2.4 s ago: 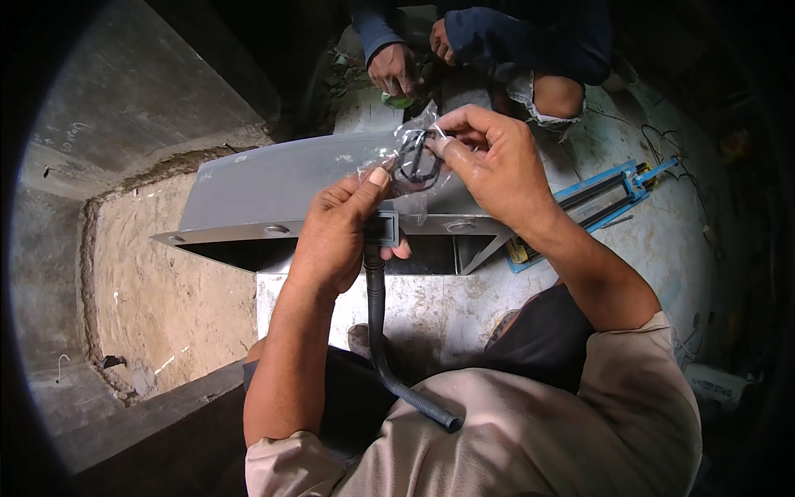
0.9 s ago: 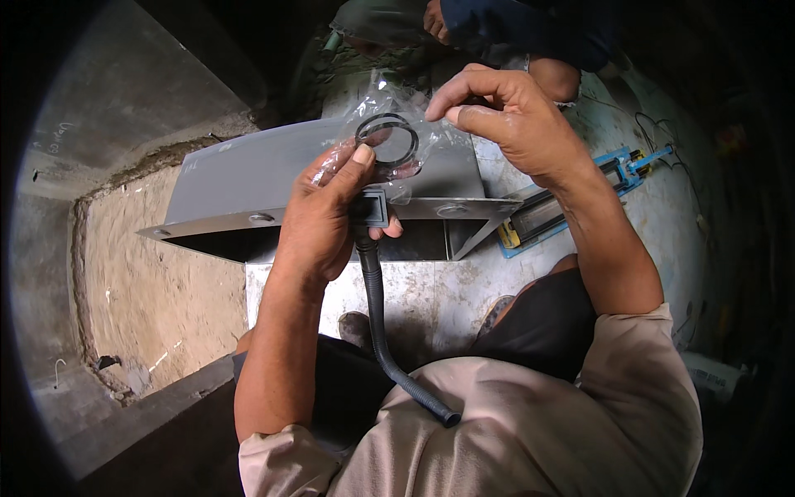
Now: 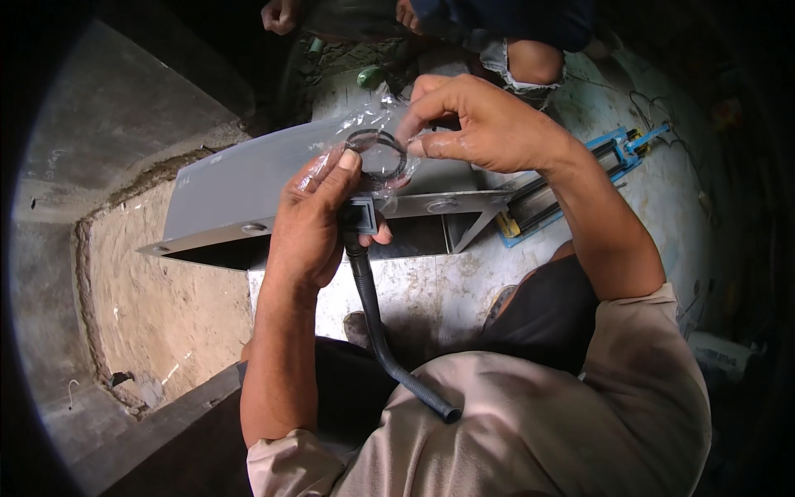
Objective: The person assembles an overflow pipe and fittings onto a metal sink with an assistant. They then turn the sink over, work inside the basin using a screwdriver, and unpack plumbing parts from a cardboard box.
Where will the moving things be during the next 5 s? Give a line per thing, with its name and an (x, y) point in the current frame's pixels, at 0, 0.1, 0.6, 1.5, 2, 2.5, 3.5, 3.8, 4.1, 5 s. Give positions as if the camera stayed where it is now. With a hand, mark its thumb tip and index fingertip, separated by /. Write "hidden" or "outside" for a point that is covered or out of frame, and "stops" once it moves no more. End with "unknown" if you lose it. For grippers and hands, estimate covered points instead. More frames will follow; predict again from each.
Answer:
gray overflow pipe with rectangular head: (365, 283) (368, 283) (380, 281) (367, 280) (345, 304) (350, 311) (358, 267) (349, 275) (350, 317) (342, 327)
clear plastic bag with rubber rings: (373, 152) (373, 151) (381, 156) (547, 113) (518, 146) (343, 35) stops
black rectangular rubber gasket: (445, 122) (442, 127) (500, 118) (560, 114) (553, 123) (546, 132) (430, 129) (442, 130) (413, 143) (391, 124)
left hand: (351, 149)/(373, 154) (354, 152)/(377, 155) (358, 144)/(384, 145) (249, 154)/(305, 171) (256, 241)/(247, 222) (283, 210)/(278, 199) (355, 183)/(359, 157) (363, 168)/(380, 166) (414, 178)/(408, 179) (361, 175)/(360, 170)
right hand: (418, 152)/(405, 143) (418, 160)/(405, 153) (413, 190)/(400, 180) (541, 128)/(540, 126) (510, 154)/(509, 152) (528, 140)/(527, 135) (394, 143)/(385, 141) (418, 107)/(396, 103) (394, 122)/(367, 114) (395, 157)/(413, 160)

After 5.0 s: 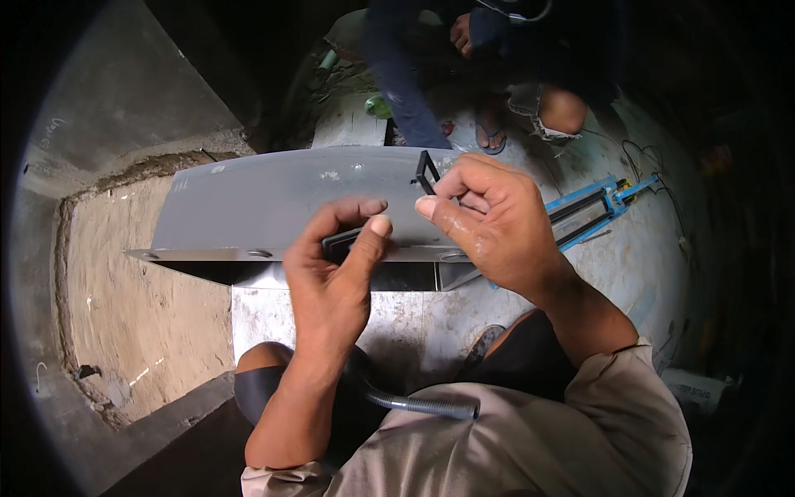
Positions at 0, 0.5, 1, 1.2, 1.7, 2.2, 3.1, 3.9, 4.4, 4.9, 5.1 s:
gray overflow pipe with rectangular head: (358, 370) (371, 360) (361, 293) (288, 336) (356, 308) (351, 288) (375, 302) (408, 322) (400, 315) (393, 308) (393, 308)
black rectangular rubber gasket: (429, 174) (406, 213) (398, 244) (413, 301) (400, 258) (387, 231) (431, 182) (404, 221) (386, 240) (396, 226) (402, 228)
left hand: (391, 221)/(388, 214) (393, 233)/(392, 229) (370, 253)/(371, 242) (249, 220)/(248, 213) (385, 261)/(375, 254) (358, 223)/(360, 232) (305, 174)/(386, 202) (417, 221)/(425, 214) (406, 228)/(417, 221) (397, 218)/(411, 229) (402, 219)/(406, 217)
right hand: (428, 208)/(444, 213) (413, 243)/(424, 241) (413, 263)/(418, 272) (414, 284)/(413, 300) (418, 245)/(404, 265) (426, 239)/(417, 243) (476, 199)/(469, 199) (450, 214)/(450, 205) (459, 214)/(457, 208) (449, 224)/(443, 223) (443, 227)/(439, 228)

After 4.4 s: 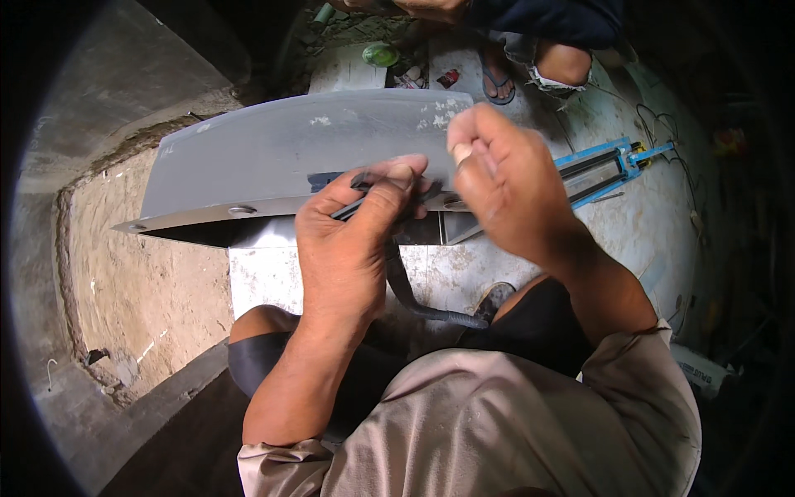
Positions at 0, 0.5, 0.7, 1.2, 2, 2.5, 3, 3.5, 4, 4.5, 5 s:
gray overflow pipe with rectangular head: (396, 271) (388, 263) (388, 264) (380, 251) (390, 250) (354, 234) (387, 231) (397, 234) (402, 212) (401, 206) (398, 199)
black rectangular rubber gasket: (379, 184) (390, 168) (398, 170) (430, 132) (460, 87) (425, 118) (395, 149) (407, 155) (393, 143) (389, 144) (392, 153)
small silver screw: hidden (507, 154) (497, 153) (520, 143) (560, 129) (525, 128) (493, 128) (497, 135) (500, 143) (489, 140) (486, 141)
left hand: (402, 170)/(415, 163) (391, 158)/(409, 172) (397, 159)/(403, 159) (346, 137)/(392, 152) (382, 179)/(376, 136) (348, 163)/(347, 102) (366, 168)/(390, 128) (380, 167)/(402, 135) (361, 146)/(383, 123) (357, 143)/(387, 125) (360, 152)/(384, 132)
right hand: (464, 156)/(462, 148) (453, 164)/(446, 164) (445, 168)/(442, 170) (462, 156)/(464, 139) (506, 109)/(504, 96) (485, 114)/(476, 118) (439, 137)/(440, 141) (449, 142)/(454, 148) (438, 148)/(435, 138) (434, 144)/(424, 137) (431, 151)/(430, 147)

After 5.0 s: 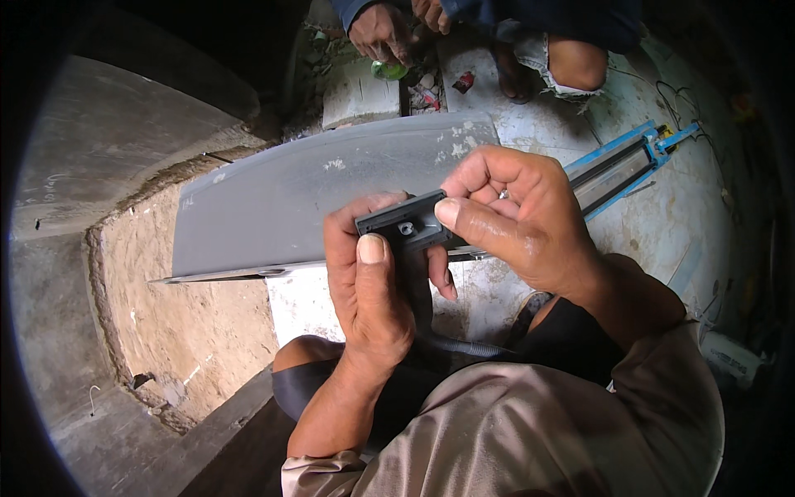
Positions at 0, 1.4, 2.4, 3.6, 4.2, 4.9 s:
gray overflow pipe with rectangular head: (415, 273) (429, 257) (417, 285) (410, 277) (409, 263) (417, 262)
black rectangular rubber gasket: (404, 224) (410, 245) (416, 215) (395, 221) (391, 226) (382, 224)
small silver screw: (503, 195) (496, 207) hidden (478, 212) (482, 220) (480, 219)
left hand: (369, 234)/(394, 196) (411, 239)/(413, 226) (382, 235)/(406, 175) (373, 243)/(351, 180) (389, 241)/(359, 194) (402, 235)/(361, 195)
right hand: (445, 216)/(444, 207) (452, 230)/(463, 232) (442, 196)/(464, 211) (430, 235)/(450, 235) (441, 240)/(458, 241) (436, 238)/(457, 238)

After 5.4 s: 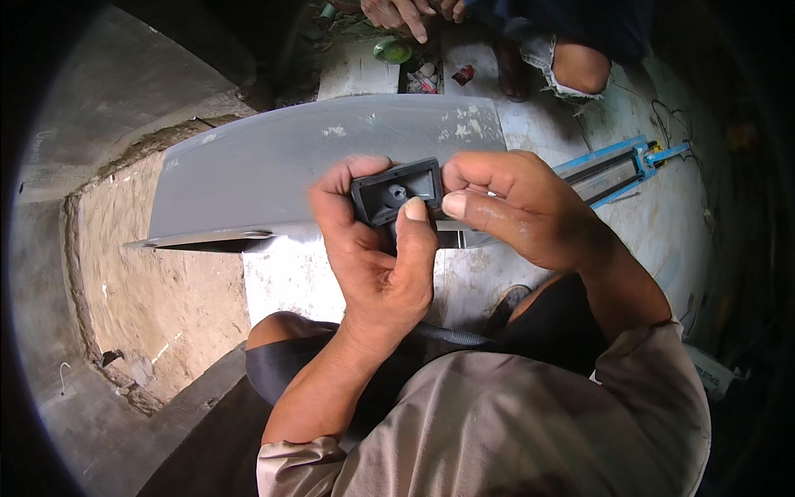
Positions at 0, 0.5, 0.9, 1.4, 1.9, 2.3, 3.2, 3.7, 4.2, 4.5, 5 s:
gray overflow pipe with rectangular head: (395, 234) (395, 239) (403, 243) (421, 232) (404, 298) (332, 306) (347, 316) (370, 296) (372, 306) (369, 316) (353, 305)
black rectangular rubber gasket: (396, 191) (406, 194) (404, 195) (392, 194) (363, 242) (313, 287) (317, 288) (332, 257) (346, 252) (343, 256) (353, 270)
left hand: (415, 205)/(375, 166) (420, 208)/(377, 164) (426, 215)/(382, 166) (415, 198)/(381, 166) (386, 255)/(386, 217) (311, 293)/(309, 265) (331, 284)/(323, 267) (332, 253)/(338, 236) (350, 243)/(357, 228) (357, 247)/(349, 229) (366, 297)/(341, 250)
right hand: (451, 203)/(471, 209) (453, 200)/(467, 206) (451, 204)/(463, 206) (449, 201)/(455, 198) (414, 251)/(428, 241) (364, 307)/(369, 285) (362, 297)/(377, 294) (370, 273)/(373, 268) (382, 260)/(384, 262) (384, 263)/(387, 271) (393, 273)/(403, 276)

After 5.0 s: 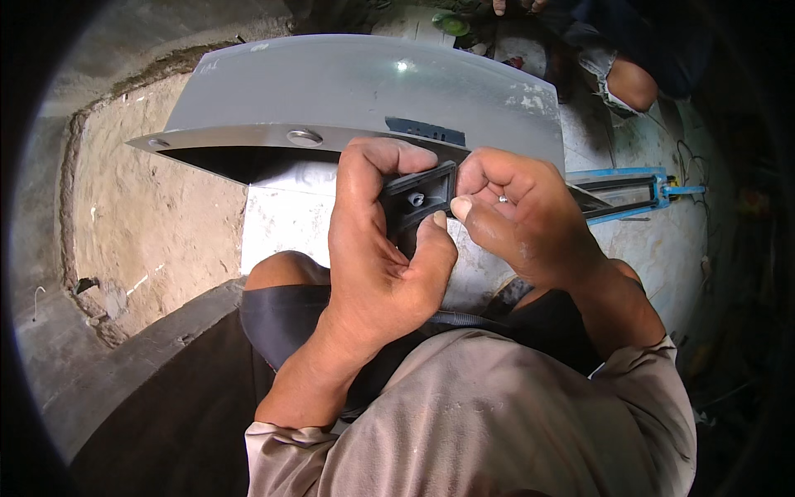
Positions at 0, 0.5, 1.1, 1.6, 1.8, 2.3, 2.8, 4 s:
gray overflow pipe with rectangular head: (407, 234) (427, 215) (446, 230) (442, 234) (446, 233) (437, 220) (423, 209) (454, 220)
black rectangular rubber gasket: (417, 194) (423, 164) (439, 165) (434, 174) (438, 168) (444, 157) (433, 155) (458, 175)
small silver screw: (503, 199) (522, 186) (532, 187) (526, 194) (530, 185) (522, 182) hidden hidden
left hand: (424, 227)/(415, 167) (443, 190)/(418, 134) (442, 191)/(438, 134) (424, 197)/(435, 145) (427, 191)/(436, 139) (417, 176)/(432, 132) (401, 163)/(426, 136) (444, 193)/(458, 168)
right hand: (459, 208)/(467, 214) (471, 189)/(477, 189) (473, 191)/(497, 193) (465, 198)/(496, 201) (471, 192)/(502, 195) (470, 182)/(490, 192) (476, 185)/(497, 184) (483, 172)/(473, 140)

